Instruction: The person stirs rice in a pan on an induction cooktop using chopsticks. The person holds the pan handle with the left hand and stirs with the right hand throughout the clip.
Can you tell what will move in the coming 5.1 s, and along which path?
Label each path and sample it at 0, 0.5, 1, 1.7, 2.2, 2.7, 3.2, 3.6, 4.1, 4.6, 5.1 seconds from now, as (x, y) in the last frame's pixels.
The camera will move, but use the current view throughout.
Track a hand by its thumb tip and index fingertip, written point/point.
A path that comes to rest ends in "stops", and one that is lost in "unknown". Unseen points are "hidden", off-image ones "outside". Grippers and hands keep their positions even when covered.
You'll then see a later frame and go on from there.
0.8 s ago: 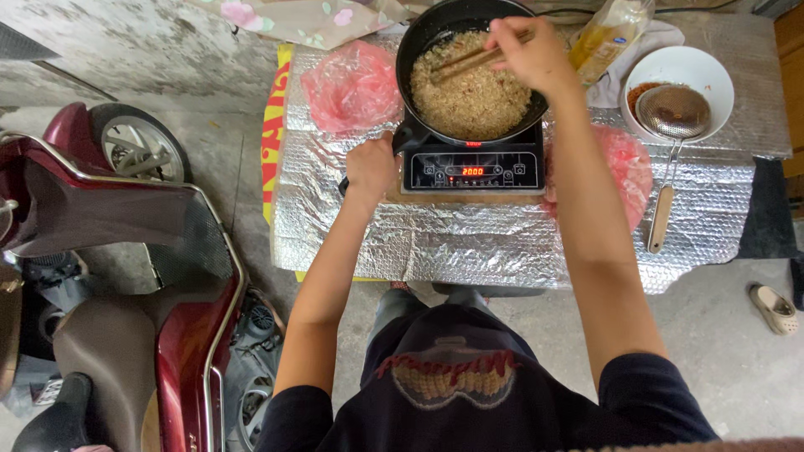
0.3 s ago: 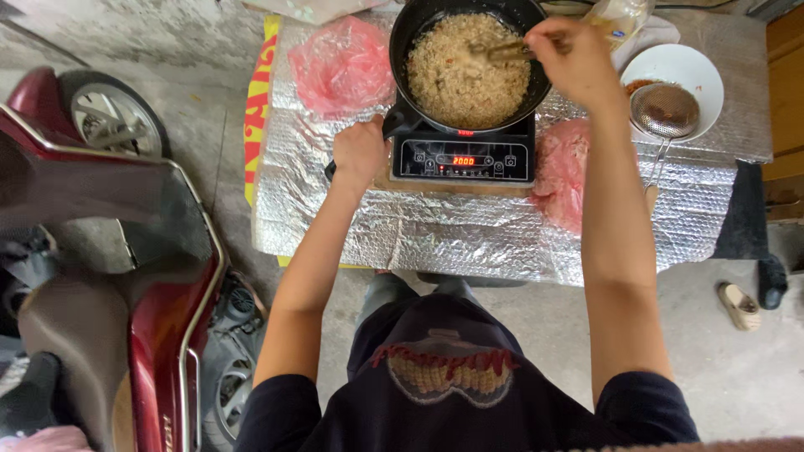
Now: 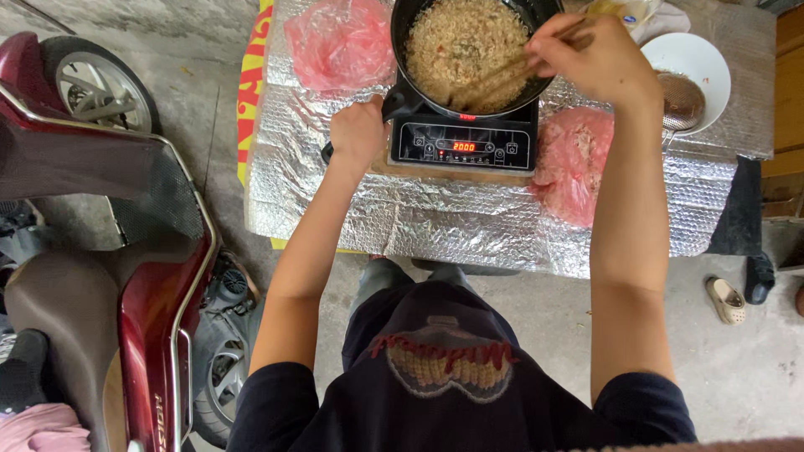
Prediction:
pair of wooden chopsticks: (523, 63) (538, 42) (581, 20) (546, 22) (493, 39) (496, 10) (506, 33) (529, 41) (547, 64) (519, 76) (559, 63)
left hand: (388, 123)/(374, 111) (385, 124)/(372, 111) (387, 122)/(374, 111) (383, 119)/(374, 110) (382, 118)/(374, 108) (389, 122)/(377, 108) (383, 122)/(374, 111) (375, 115)/(372, 109) stops
right hand: (545, 36)/(540, 44) (559, 19)/(553, 20) outside/(609, 3) (576, 13)/(574, 15) (524, 2)/(519, 9) outside outside/(530, 10) (540, 34)/(538, 39) (555, 55)/(553, 59) (535, 54)/(528, 63) (564, 41)/(565, 47)

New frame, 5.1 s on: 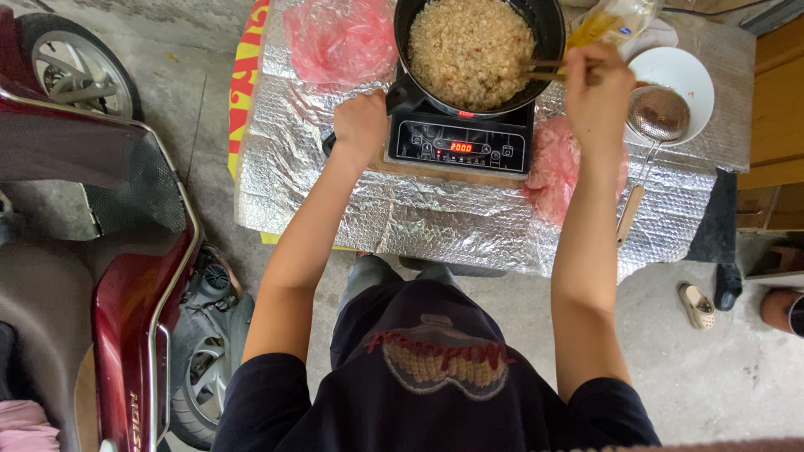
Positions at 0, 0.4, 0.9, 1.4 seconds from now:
pair of wooden chopsticks: (568, 72) (507, 77) (552, 60) (551, 68)
right hand: (575, 50)/(574, 56) (533, 61)/(527, 67) (582, 46)/(576, 52) (590, 45)/(578, 53)

